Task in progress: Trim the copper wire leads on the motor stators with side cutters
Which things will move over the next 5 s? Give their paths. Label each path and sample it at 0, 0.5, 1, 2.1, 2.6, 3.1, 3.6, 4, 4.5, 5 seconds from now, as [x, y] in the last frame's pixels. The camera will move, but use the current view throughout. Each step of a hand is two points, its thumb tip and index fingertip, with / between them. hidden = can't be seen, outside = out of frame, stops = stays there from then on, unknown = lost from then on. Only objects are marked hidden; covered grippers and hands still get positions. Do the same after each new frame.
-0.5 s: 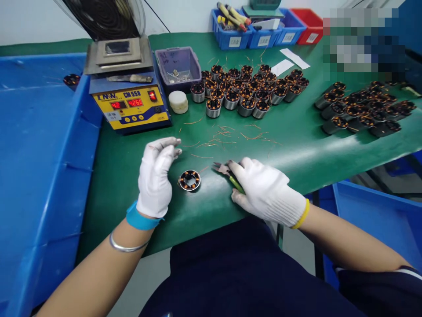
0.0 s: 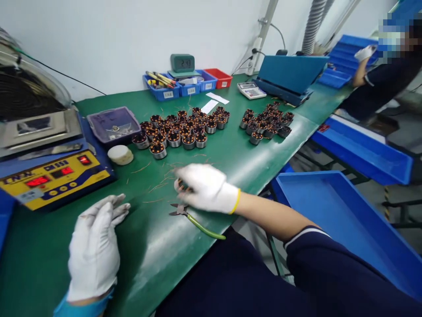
green-handled side cutters: [190, 217] [190, 217] [190, 217] [202, 187] [220, 183] [224, 187] [208, 186] stops
copper-wound motor stator: [200, 139] [200, 139] [203, 142] [120, 220] [131, 219] [172, 232] [173, 234] [175, 234] [172, 231] [177, 233]
left hand: [113, 202]/[114, 199] [138, 201]/[132, 197] [164, 204]/[162, 191] [146, 206]/[130, 198] [158, 213]/[138, 199] [187, 239]/[177, 216] [186, 235]/[181, 214] [185, 234]/[181, 205] [183, 236]/[166, 195] [185, 241]/[173, 198]
right hand: [181, 192]/[176, 175] [240, 136]/[250, 119] [196, 147]/[204, 139] [212, 199]/[204, 190] [229, 191]/[221, 185] [235, 195]/[227, 189] [184, 224]/[191, 223] [182, 219]/[185, 212] [175, 225]/[175, 211] [200, 212]/[201, 203]

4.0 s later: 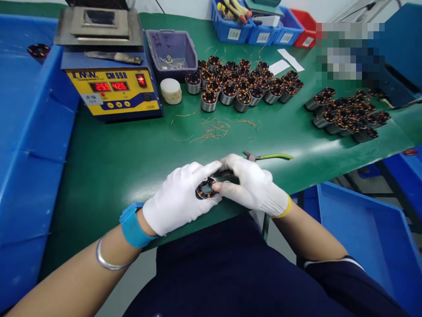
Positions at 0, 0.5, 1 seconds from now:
left hand: [216, 193]/[219, 166] [215, 194]/[208, 149] [214, 199]/[213, 155]
right hand: [218, 178]/[220, 174] [211, 181]/[212, 168] [241, 180]/[241, 172]

